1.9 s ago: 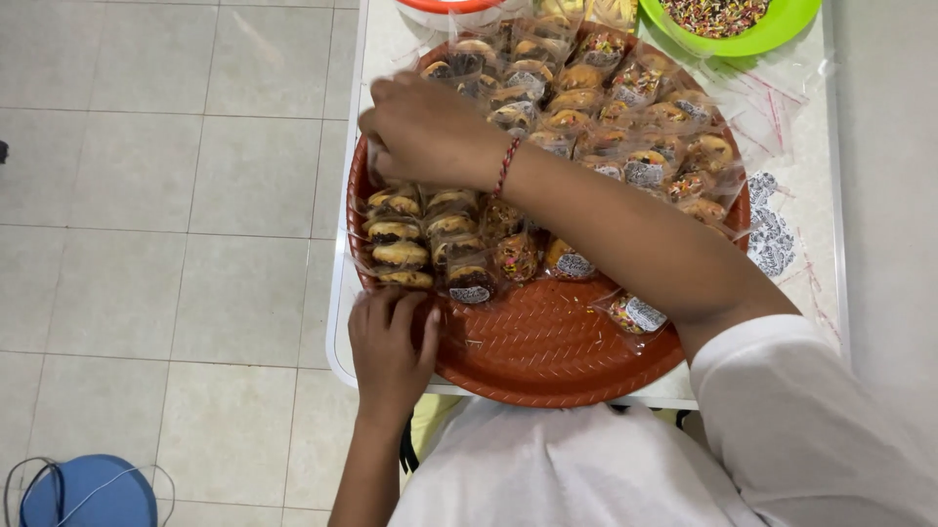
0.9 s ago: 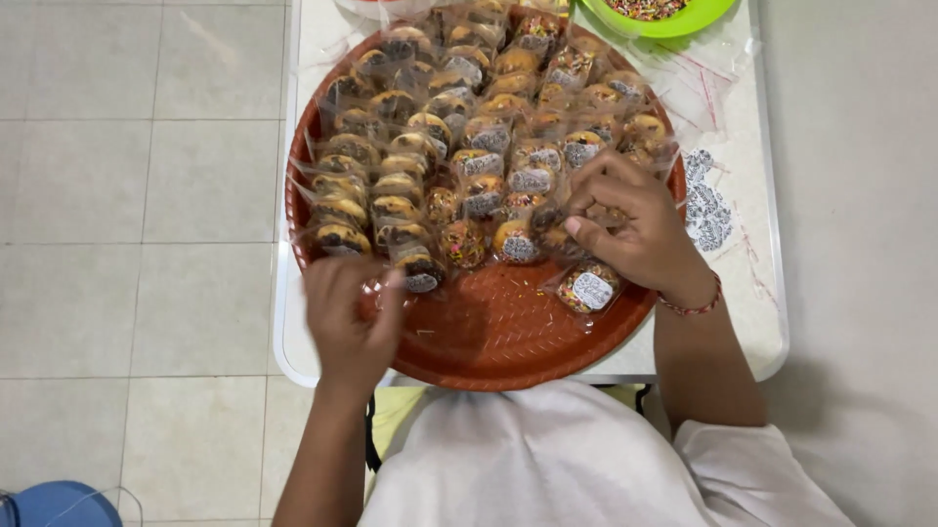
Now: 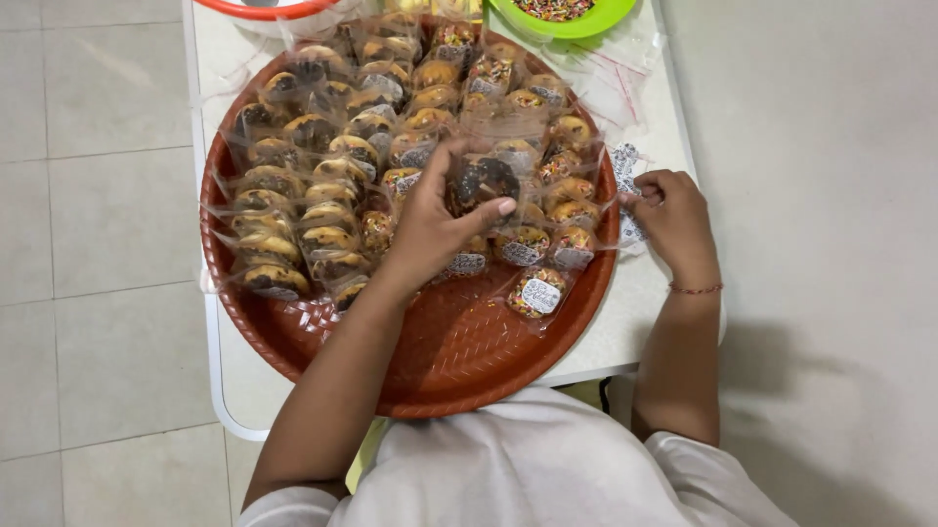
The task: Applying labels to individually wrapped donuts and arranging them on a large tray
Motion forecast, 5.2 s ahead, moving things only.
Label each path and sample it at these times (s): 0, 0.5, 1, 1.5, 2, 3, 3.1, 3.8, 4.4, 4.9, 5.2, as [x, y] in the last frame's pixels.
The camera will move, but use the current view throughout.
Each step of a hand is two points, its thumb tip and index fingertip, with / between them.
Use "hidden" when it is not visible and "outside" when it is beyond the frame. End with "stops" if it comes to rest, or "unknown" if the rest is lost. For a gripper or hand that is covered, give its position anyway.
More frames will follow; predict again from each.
wrapped chocolate donut: [484, 186] [489, 196] [484, 210] [490, 203] [495, 186] stops
black and white label sticker: [630, 205] [637, 198] [577, 135] [537, 179] [514, 195] [509, 179] [508, 180] [508, 186] stops
left hand: [507, 207]/[483, 151] [492, 203]/[487, 153] [480, 177]/[501, 166] [481, 165]/[508, 163] [492, 196]/[507, 139] [485, 181]/[492, 122] [486, 180]/[494, 123] [498, 182]/[503, 130] [499, 174]/[502, 121] [497, 168]/[501, 118] [497, 177]/[500, 128]
right hand: [625, 198]/[638, 185] [644, 196]/[648, 183] [587, 139]/[611, 134] [560, 179]/[563, 168] [548, 188]/[539, 175] [541, 190]/[535, 166] [541, 190]/[535, 168] [533, 193]/[521, 177] stops

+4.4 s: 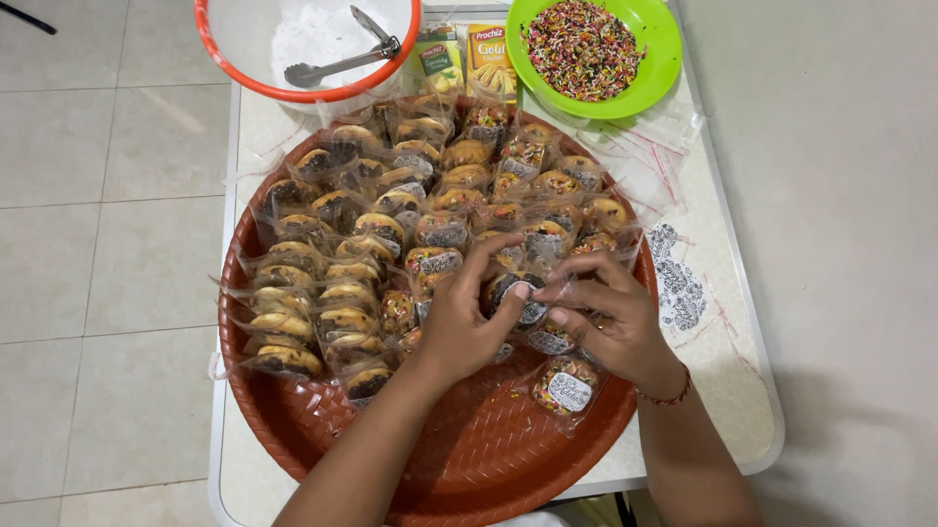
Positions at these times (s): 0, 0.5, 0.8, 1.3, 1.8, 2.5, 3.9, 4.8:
wrapped chocolate donut: [511, 297] [512, 296] [511, 295] [440, 312] [370, 313] [217, 236] [261, 297] [265, 294]
wrapped chocolate donut with sprinkles: [293, 255] [293, 255] [293, 255] [293, 255] [293, 255] hidden hidden [268, 214]
black and white label sticker: [526, 303] [523, 303] [522, 304] [457, 333] [375, 326] [223, 250] hidden hidden
left hand: [518, 288]/[523, 235] [516, 282]/[522, 232] [516, 291]/[521, 241] [439, 321]/[438, 247] [379, 318]/[341, 258] [315, 372]/[286, 309] [318, 362]/[228, 293] [329, 404]/[304, 399]
right hand: [553, 309]/[542, 294] [554, 309]/[544, 295] [560, 312]/[549, 291] [602, 297]/[607, 245] [401, 329]/[368, 277] [243, 249]/[209, 217] [271, 296]/[262, 271] [277, 221]/[273, 203]

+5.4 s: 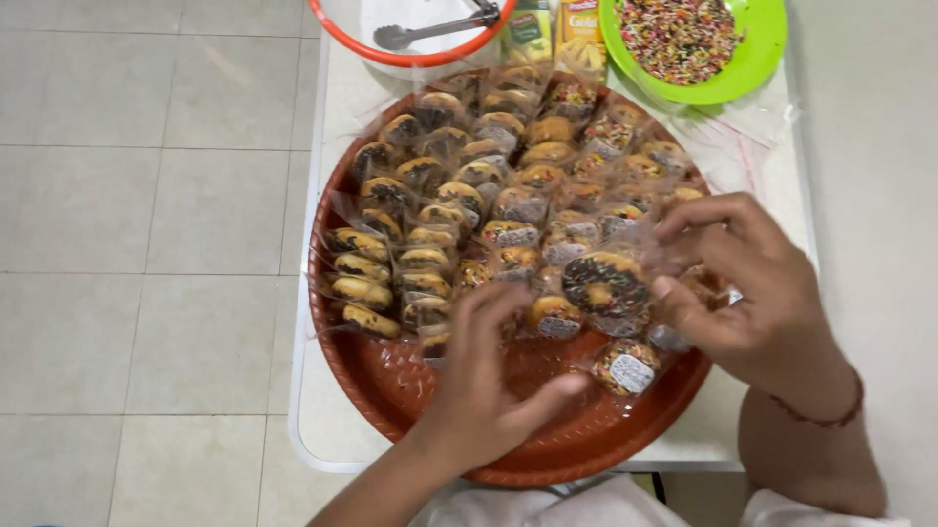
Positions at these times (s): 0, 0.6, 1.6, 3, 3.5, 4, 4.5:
wrapped chocolate donut with sprinkles: [605, 287] [621, 301] [615, 281] [632, 313] [629, 316] [637, 318] [630, 309]
left hand: [570, 378]/[531, 299] [621, 312]/[615, 283] [603, 290]/[599, 258] [617, 322]/[614, 291] [611, 324]/[613, 298] [617, 326]/[618, 300] [615, 323]/[612, 292]
right hand: [660, 278]/[657, 260] [760, 294]/[789, 253] [728, 283]/[743, 269] stops

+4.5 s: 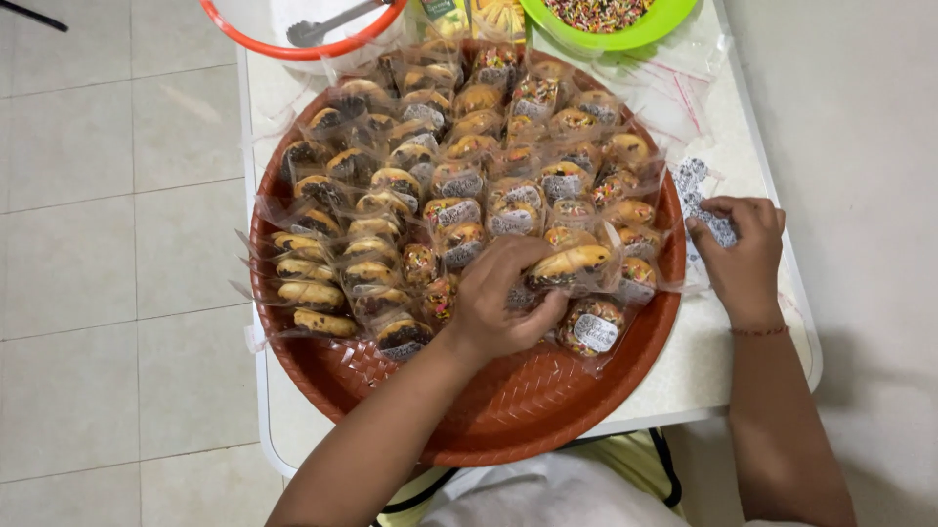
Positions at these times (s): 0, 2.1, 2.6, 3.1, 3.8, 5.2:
wrapped chocolate donut with sprinkles: [569, 266] [538, 249] [523, 241] [515, 237] [516, 234] [526, 239]
black and white label sticker: hidden hidden hidden [679, 196] [685, 192] [697, 168]
left hand: [561, 284]/[550, 253] [540, 266]/[524, 236] [529, 256]/[509, 227] [518, 252]/[500, 222] [513, 247]/[499, 217] [524, 256]/[509, 224]

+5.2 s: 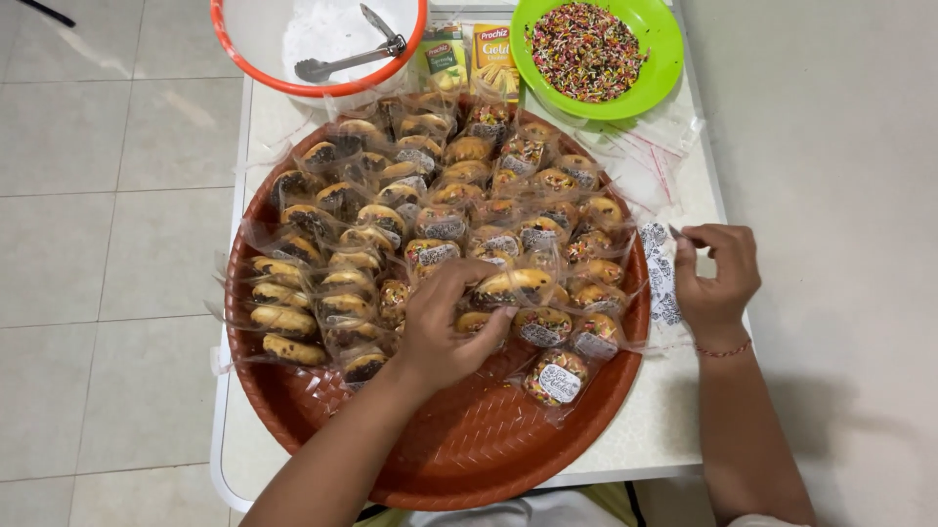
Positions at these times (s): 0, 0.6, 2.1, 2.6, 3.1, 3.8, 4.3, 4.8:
wrapped chocolate donut with sprinkles: [513, 287] [524, 285] [533, 255] [524, 248] [519, 232] [527, 235] [572, 216] [345, 160]
black and white label sticker: [676, 234] [693, 256] [587, 221] [559, 237] [544, 218] [535, 243] [579, 226] [347, 172]
left hand: [510, 303]/[498, 272] [525, 305]/[512, 268] [534, 264]/[535, 223] [530, 260]/[525, 215] [521, 242]/[511, 206] [527, 247]/[516, 208] [546, 267]/[514, 201] [293, 266]/[286, 236]
right hand: [686, 233]/[687, 234] [702, 258]/[741, 216] [610, 217]/[609, 202] [587, 230]/[591, 219] [592, 214]/[567, 197] [580, 259]/[557, 216] [599, 236]/[600, 148] [377, 184]/[367, 130]

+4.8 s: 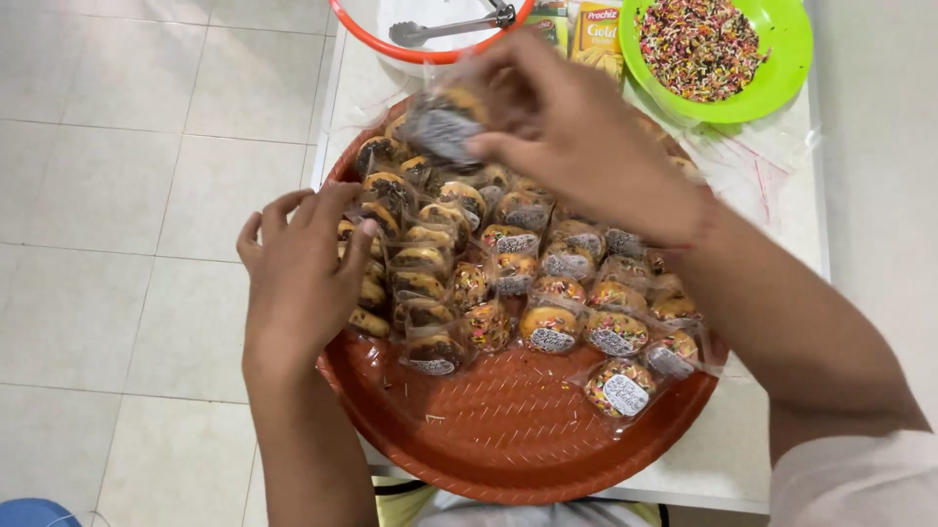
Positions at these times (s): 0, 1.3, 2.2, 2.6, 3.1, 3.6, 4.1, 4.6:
wrapped chocolate donut with sprinkles: [446, 123] [380, 207] [396, 203] stops
wrapped donut with dark topping: [388, 192] hidden [385, 164] [389, 164] [552, 194] [626, 196] [607, 204] [609, 206]
black and white label sticker: [444, 136] [375, 221] [389, 216] stops
left hand: [368, 227]/[363, 195] [380, 251]/[355, 231] [380, 260]/[356, 232] [378, 265]/[355, 237] [462, 270]/[407, 181] [630, 253]/[615, 183] [612, 242]/[564, 181] [615, 239]/[564, 180]
right hand: [472, 153]/[473, 93] [347, 164]/[403, 191] [410, 162]/[409, 169] [422, 148]/[415, 158] [570, 155]/[565, 167] [782, 222]/[782, 215] [722, 262]/[721, 237] [725, 261]/[717, 242]

